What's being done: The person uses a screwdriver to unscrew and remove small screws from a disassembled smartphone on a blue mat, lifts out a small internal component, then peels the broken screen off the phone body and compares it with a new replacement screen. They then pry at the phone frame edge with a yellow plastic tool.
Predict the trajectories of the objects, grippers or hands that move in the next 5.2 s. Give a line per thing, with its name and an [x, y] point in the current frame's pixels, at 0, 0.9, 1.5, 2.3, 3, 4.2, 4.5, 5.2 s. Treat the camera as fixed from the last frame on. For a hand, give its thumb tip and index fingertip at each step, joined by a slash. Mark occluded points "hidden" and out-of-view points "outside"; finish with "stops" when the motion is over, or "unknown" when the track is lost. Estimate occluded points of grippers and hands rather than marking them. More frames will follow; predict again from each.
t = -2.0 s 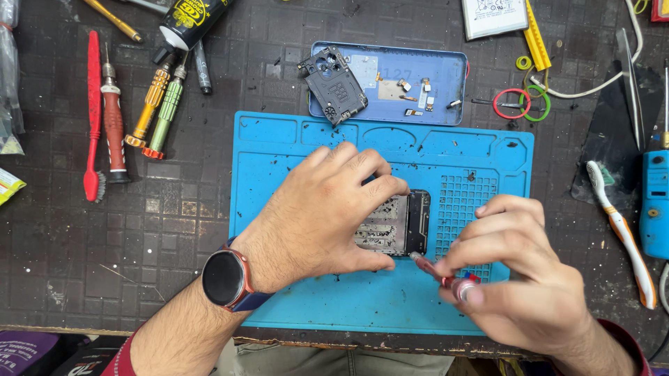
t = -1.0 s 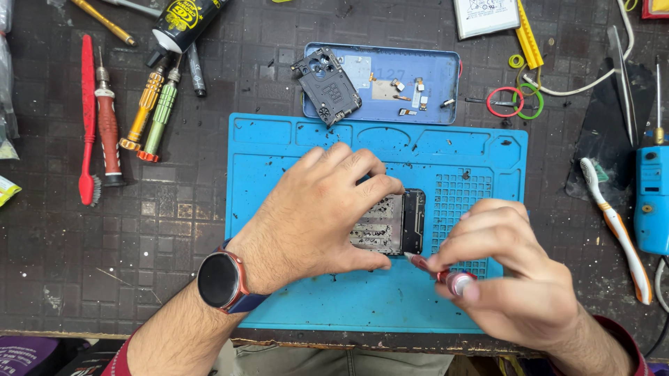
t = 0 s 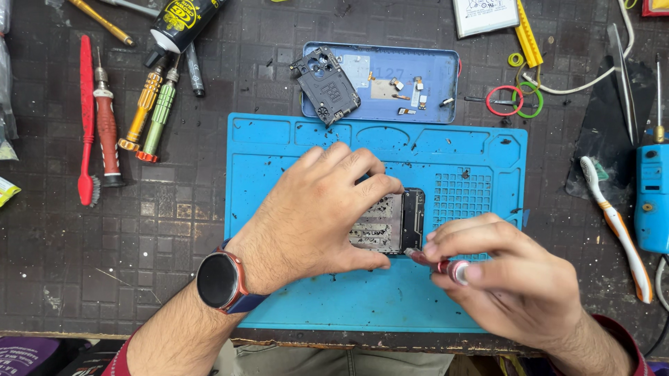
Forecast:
red precision screwdriver with silver cap: [439, 265] [490, 258] [462, 254] [450, 277] [460, 267] [456, 269] stops
disassembled smartphone body: [372, 221] [393, 208] [356, 221] [356, 221] [371, 222] stops
left hand: [379, 267]/[393, 191] [397, 247]/[391, 237] [371, 183]/[367, 176] [352, 163]/[342, 134] [385, 268]/[394, 187] stops
right hand: [439, 274]/[458, 264] [499, 247]/[581, 243] [457, 264]/[488, 241] [452, 283]/[473, 279] [462, 276]/[485, 280] [459, 277]/[480, 278] [456, 279]/[482, 277] [449, 280]/[474, 279]

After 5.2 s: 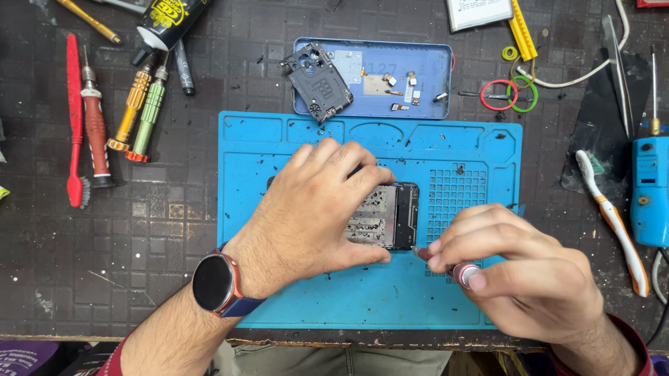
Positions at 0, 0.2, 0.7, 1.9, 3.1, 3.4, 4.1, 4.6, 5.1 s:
red precision screwdriver with silver cap: [450, 266] [444, 271] [452, 262] [486, 244] [480, 219] [479, 219] [470, 226] [471, 229] [466, 234]
disassembled smartphone body: [366, 216] [365, 216] [366, 216] [367, 220] [347, 223] [347, 223] [347, 223] [347, 223] [368, 224]
left hand: [380, 264]/[386, 181] [379, 263]/[386, 180] [379, 263]/[386, 180] [387, 264]/[390, 188] [334, 145]/[341, 124] [328, 146]/[335, 128] [336, 154]/[336, 131] [378, 202]/[369, 166] [381, 273]/[390, 190]
right hand: [444, 277]/[469, 275] [445, 277]/[465, 283] [446, 277]/[468, 271] [496, 241]/[558, 228] [482, 222]/[536, 196] [484, 221]/[540, 197] [468, 237]/[526, 208] [475, 235]/[527, 214] [461, 246]/[498, 225]

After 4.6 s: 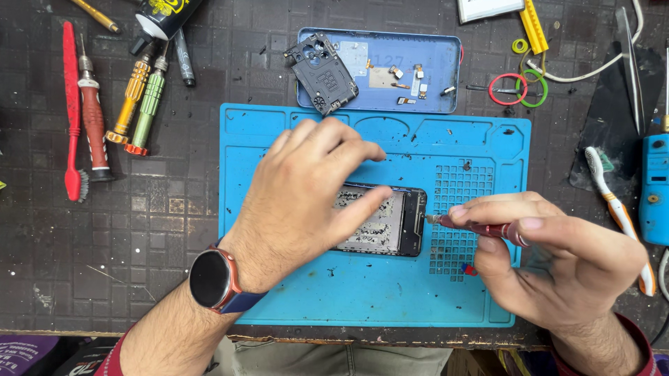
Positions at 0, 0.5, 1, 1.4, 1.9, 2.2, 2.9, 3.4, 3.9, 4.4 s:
red precision screwdriver with silver cap: [478, 227] [472, 231] [484, 217] [483, 215] [483, 207] [480, 206] [464, 208] stops
disassembled smartphone body: [364, 225] [371, 221] [370, 219] [370, 219] [376, 224] stops
left hand: [382, 198]/[373, 161] [383, 271]/[394, 186] [382, 266]/[393, 183] [383, 267]/[394, 184] [386, 272]/[401, 193] stops
right hand: [481, 232]/[537, 211] [466, 244]/[506, 223] [484, 220]/[556, 200] [485, 218]/[555, 200] [486, 209]/[558, 198] [475, 217]/[541, 204] [463, 211]/[503, 203] [462, 214]/[509, 201] [459, 211]/[500, 204] [461, 213]/[518, 195]

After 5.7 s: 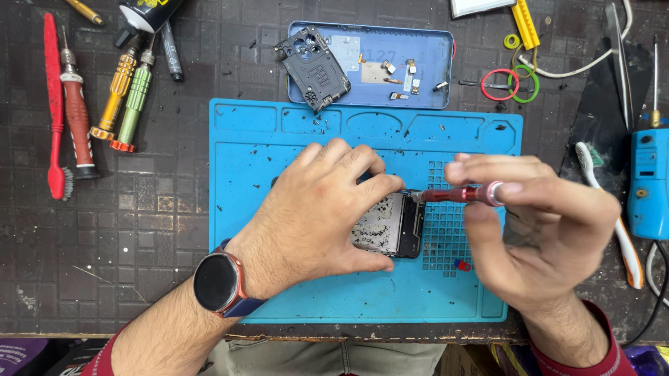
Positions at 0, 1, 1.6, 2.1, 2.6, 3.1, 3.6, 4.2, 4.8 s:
red precision screwdriver with silver cap: [458, 194] [483, 195] [472, 191] [462, 203] [462, 199] [489, 198] [455, 223] [448, 230] [443, 243]
right hand: [463, 205]/[516, 186] [497, 193]/[552, 186] [483, 190]/[543, 180] [462, 207]/[517, 196] [464, 206]/[529, 189] [486, 197]/[556, 185] [455, 230]/[512, 202] [443, 242]/[488, 219] [437, 251]/[463, 246]

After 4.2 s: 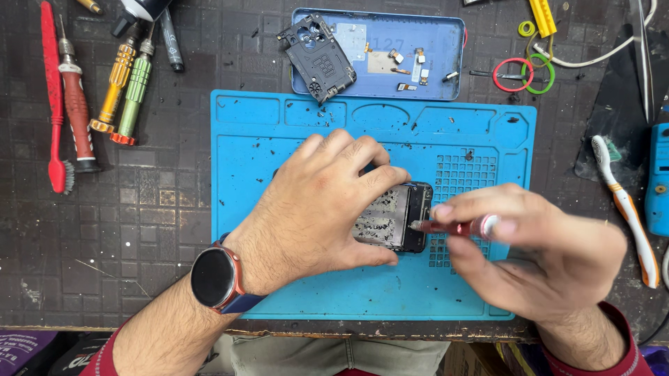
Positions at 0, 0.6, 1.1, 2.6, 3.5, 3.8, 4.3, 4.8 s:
red precision screwdriver with silver cap: [456, 227] [451, 241] [465, 225] [481, 211] [478, 196] [455, 202] [450, 202] [449, 204]
right hand: [451, 239]/[499, 216] [445, 249]/[473, 244] [472, 230]/[515, 212] [482, 218]/[525, 206] [434, 245]/[455, 164] [411, 255]/[422, 169] [413, 254]/[429, 176] [418, 257]/[435, 175]

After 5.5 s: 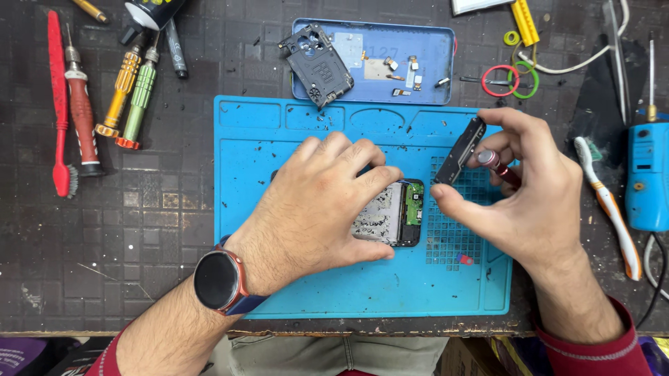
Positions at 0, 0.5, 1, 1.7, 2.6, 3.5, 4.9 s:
red precision screwdriver with silver cap: [502, 170] [471, 89] [488, 92] [457, 162] [497, 176] [502, 157] [412, 189]
disassembled smartphone body: [368, 212] [348, 211] stops
narrow black speaker cover: [460, 151] [437, 75] [420, 60] stops
small green circuit board with blue cable: [413, 204] [413, 204] [413, 204] [413, 206] [408, 162] [263, 51] [344, 48]
left hand: [383, 258]/[395, 178] [369, 206]/[364, 140] [327, 185]/[319, 171] [381, 184]/[378, 171] [388, 183]/[392, 125] [277, 63]/[279, 58] [294, 88]/[293, 68]
right hand: [437, 184]/[488, 114] [411, 108]/[472, 49] [434, 88]/[505, 29] [422, 166]/[424, 142] [439, 165]/[448, 156] [458, 137]/[497, 98] [385, 221]/[394, 166]

